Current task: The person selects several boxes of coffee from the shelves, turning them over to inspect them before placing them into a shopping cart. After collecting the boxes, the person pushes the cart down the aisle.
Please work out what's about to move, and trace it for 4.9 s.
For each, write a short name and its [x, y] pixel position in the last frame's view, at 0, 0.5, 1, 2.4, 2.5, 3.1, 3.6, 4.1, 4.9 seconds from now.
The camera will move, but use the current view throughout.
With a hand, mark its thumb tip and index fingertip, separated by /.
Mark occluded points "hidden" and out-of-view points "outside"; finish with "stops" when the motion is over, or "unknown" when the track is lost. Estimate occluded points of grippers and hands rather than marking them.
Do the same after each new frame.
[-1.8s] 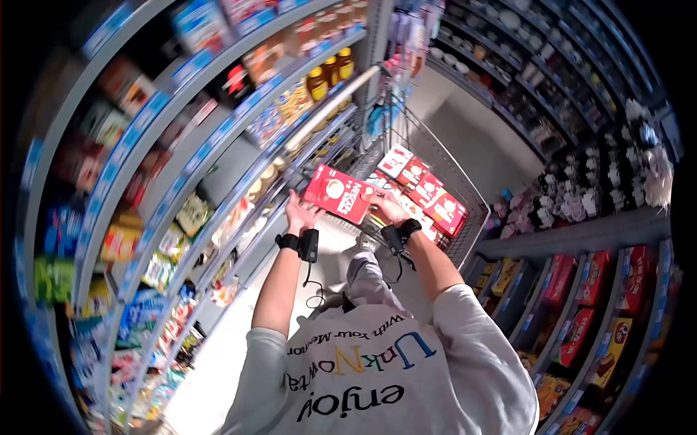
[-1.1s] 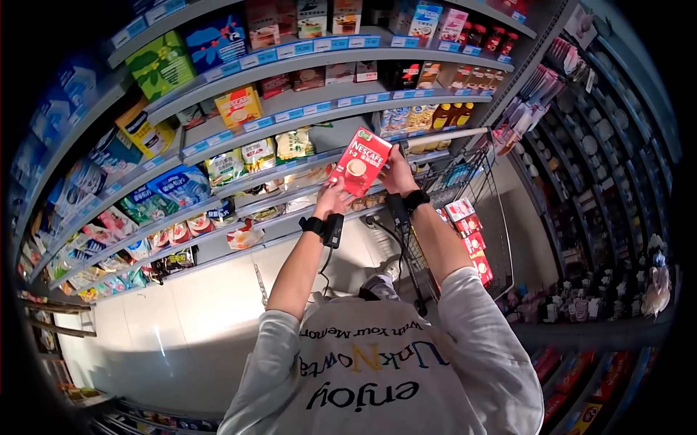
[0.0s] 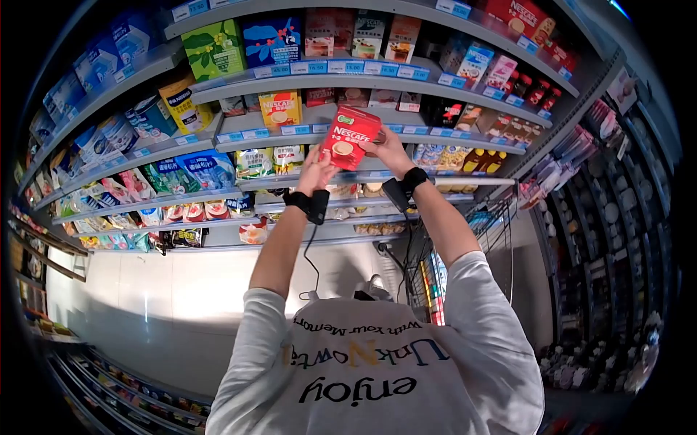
red Nescafe coffee box: [350, 138] [330, 104] [319, 107] stops
red Nescafe coffee box: [479, 290] [479, 290] [479, 290] [479, 290] [470, 295] [475, 290] [483, 235] [384, 223] [361, 181]
left hand: [327, 150]/[323, 141] [321, 108]/[318, 96] [321, 120]/[317, 108] [455, 247]/[454, 243] [460, 248]/[456, 246] [454, 247]/[452, 248] [437, 233]/[433, 229] [360, 206]/[359, 204] [335, 189]/[339, 188]
right hand: [360, 140]/[366, 123] [340, 102]/[344, 88] [334, 93]/[335, 90] [470, 299]/[470, 305] [460, 299]/[459, 306] [465, 292]/[464, 297] [483, 249]/[482, 249] [398, 198]/[399, 198] [385, 173]/[376, 172]

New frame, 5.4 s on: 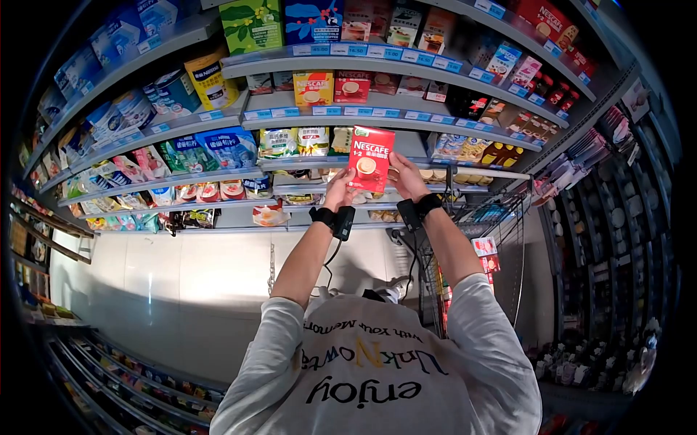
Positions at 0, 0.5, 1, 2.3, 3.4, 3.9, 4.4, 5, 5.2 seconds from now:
red Nescafe coffee box: [369, 160] [371, 120] [361, 90] [352, 89] stops
dark red Nescafe coffee box: [491, 263] [491, 263] [491, 263] [491, 263] [496, 241] [451, 219] [411, 166] [409, 158] [411, 157]
left hand: [352, 167]/[353, 164] [349, 135]/[342, 118] [356, 109]/[340, 90] [478, 244]/[476, 244] [469, 234]/[468, 232] [440, 203]/[437, 206] [390, 168]/[392, 168] [388, 159]/[389, 158] [398, 161]/[393, 154]
right hand: [393, 151]/[385, 149] [375, 126]/[381, 107] [368, 96]/[378, 83] [473, 294]/[472, 291] [492, 253]/[493, 255] [474, 200]/[474, 203] [440, 152]/[430, 149] [438, 145]/[427, 138] [426, 145]/[423, 138]

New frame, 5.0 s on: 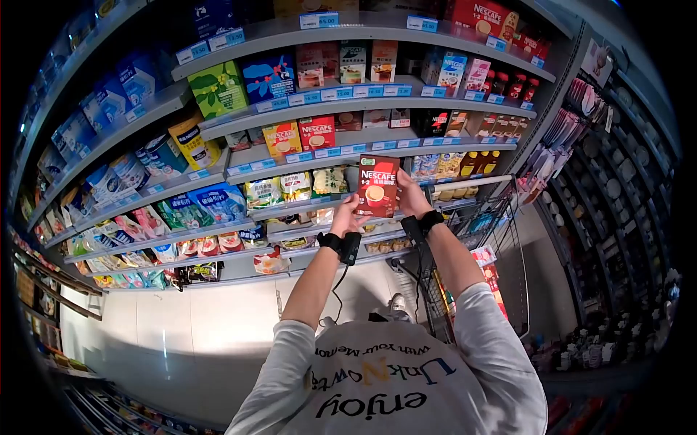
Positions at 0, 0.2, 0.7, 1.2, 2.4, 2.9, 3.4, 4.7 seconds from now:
dark red Nescafe coffee box: [377, 187] [380, 186] [372, 138] [355, 128] stops
white and red Nescafe coffee box: [482, 256] [482, 256] [482, 256] [482, 256] [482, 256] [482, 255] [485, 249] [415, 228]
left hand: [357, 191]/[360, 190] [367, 192]/[364, 186] [348, 145]/[345, 125] [357, 136]/[341, 124] [472, 248]/[469, 244] [455, 238]/[453, 238] [456, 236]/[455, 235] [395, 224]/[393, 219]
right hand: [400, 168]/[391, 164] [390, 172]/[388, 165] [386, 140]/[387, 124] [362, 115]/[367, 114] [492, 278]/[489, 278] [479, 259]/[478, 266] [481, 251]/[479, 258] [430, 203]/[430, 205]

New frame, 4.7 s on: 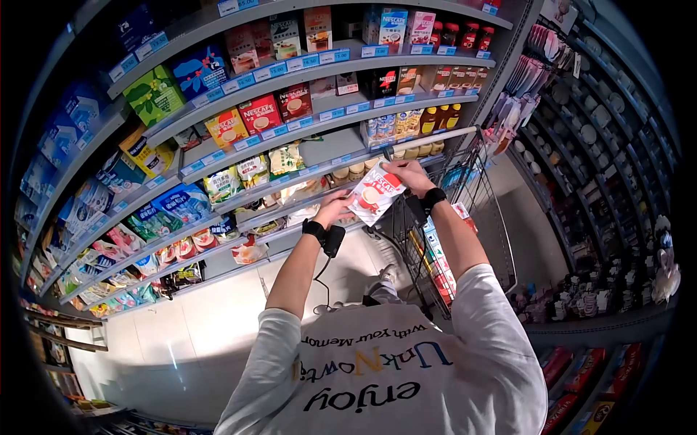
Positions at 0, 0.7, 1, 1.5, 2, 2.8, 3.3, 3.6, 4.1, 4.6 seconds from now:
white and red Nescafe coffee box: [375, 194] [372, 168] [367, 170] [360, 111] [335, 93] stops
dark red Nescafe coffee box: [464, 230] [464, 230] [464, 230] [464, 230] [464, 230] [464, 230] [464, 230] [469, 228] [465, 230] [452, 203]
left hand: [353, 193]/[351, 188] [346, 178]/[351, 176] [343, 179]/[348, 179] [324, 118]/[320, 113] [322, 101]/[318, 97] [369, 162]/[371, 157] [432, 200]/[433, 200] [426, 194]/[424, 197] [424, 202]/[420, 203] [413, 203]/[412, 203]
right hand: [385, 166]/[386, 168] [394, 160]/[375, 166] [388, 163]/[372, 167] [355, 118]/[356, 106] [341, 94]/[345, 77] [405, 158]/[407, 150] [461, 243]/[461, 243] [468, 225]/[468, 230] [460, 226]/[460, 233] [458, 209]/[460, 212]

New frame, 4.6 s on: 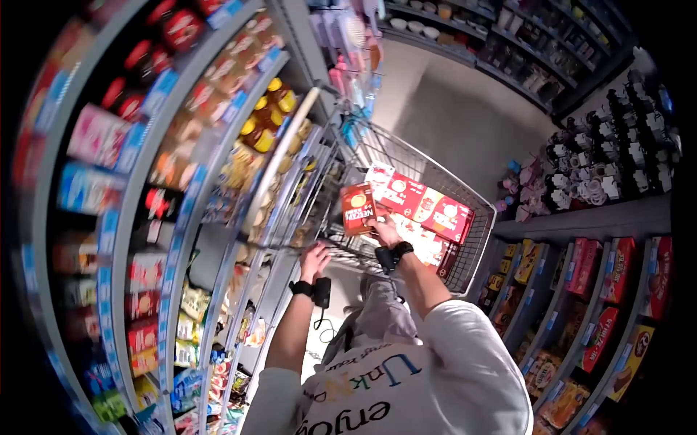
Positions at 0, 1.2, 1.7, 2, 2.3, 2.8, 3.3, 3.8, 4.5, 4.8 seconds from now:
dark red Nescafe coffee box: [357, 209] [207, 335] [181, 328] [144, 326] [142, 310] stops
left hand: [318, 244]/[318, 240] [199, 350]/[207, 335] [190, 339]/[175, 332] [149, 335]/[134, 335] [156, 333]/[147, 328] [188, 327]/[185, 323] [296, 253]/[298, 246] [324, 210]/[326, 212] [325, 208]/[328, 213] [306, 235]/[309, 232]
right hand: [367, 218]/[374, 211] [208, 335]/[202, 322] [190, 334]/[172, 322] [147, 325]/[133, 321] [150, 307]/[137, 296] [167, 297]/[164, 295] [363, 219]/[360, 223] [378, 188]/[392, 185] [375, 184]/[381, 187] [367, 196]/[382, 197]

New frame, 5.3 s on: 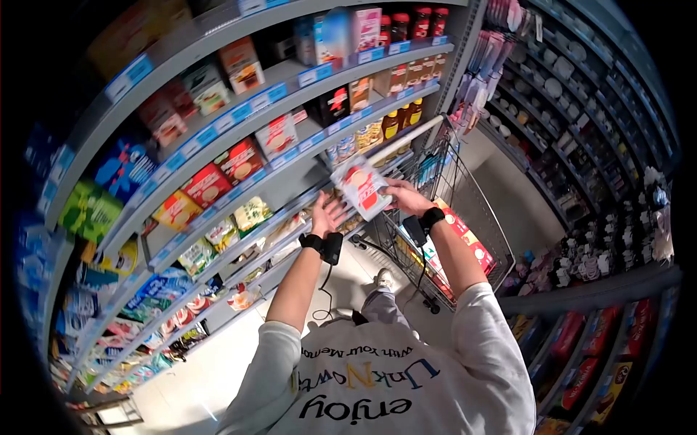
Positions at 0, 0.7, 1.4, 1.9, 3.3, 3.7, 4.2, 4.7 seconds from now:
white and red Nescafe coffee box: [362, 187] [312, 202] [325, 196] [293, 134] [274, 141] stops
left hand: [322, 189]/[332, 193] [301, 222]/[298, 217] [306, 214]/[308, 206] [276, 160]/[259, 144] [277, 174]/[268, 165] [318, 216]/[320, 213] [393, 249]/[396, 247] [411, 221]/[411, 219]
right hand: [383, 187]/[377, 180] [337, 183]/[331, 192] [332, 203]/[336, 187] [299, 145]/[297, 134] [283, 142]/[286, 123] [348, 189]/[348, 173] [443, 272]/[442, 271] [439, 263]/[437, 265]

